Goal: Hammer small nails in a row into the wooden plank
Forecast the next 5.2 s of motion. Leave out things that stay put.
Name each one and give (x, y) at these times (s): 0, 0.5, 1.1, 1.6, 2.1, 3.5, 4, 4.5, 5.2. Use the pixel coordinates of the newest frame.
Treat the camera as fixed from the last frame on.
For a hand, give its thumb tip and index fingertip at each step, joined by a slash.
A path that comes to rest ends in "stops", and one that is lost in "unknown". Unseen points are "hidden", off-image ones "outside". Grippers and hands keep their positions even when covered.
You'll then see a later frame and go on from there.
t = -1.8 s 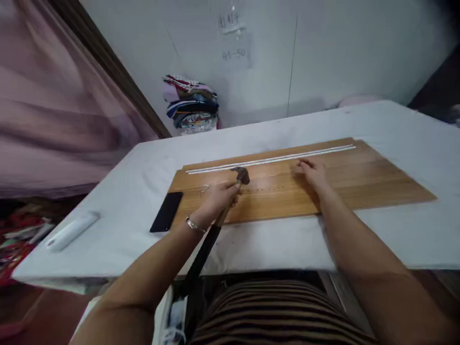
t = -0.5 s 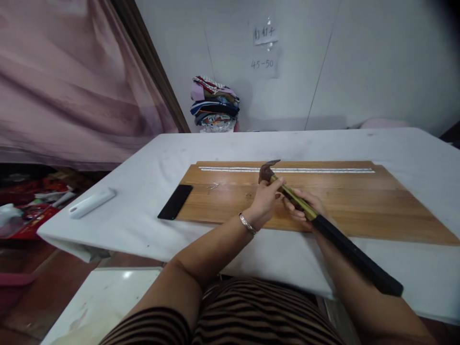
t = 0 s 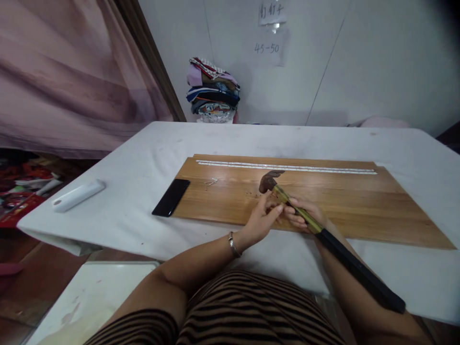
claw hammer with yellow and black handle: (320, 233) (310, 227) (314, 227) (309, 226) stops
left hand: (283, 205)/(277, 194) (238, 198)/(239, 200) (240, 198)/(241, 200) (239, 192)/(240, 194) (240, 192)/(240, 194) (244, 195)/(245, 194) stops
right hand: (289, 202)/(284, 202) (283, 195)/(274, 189) (281, 199)/(279, 199) (276, 201)/(268, 196) stops

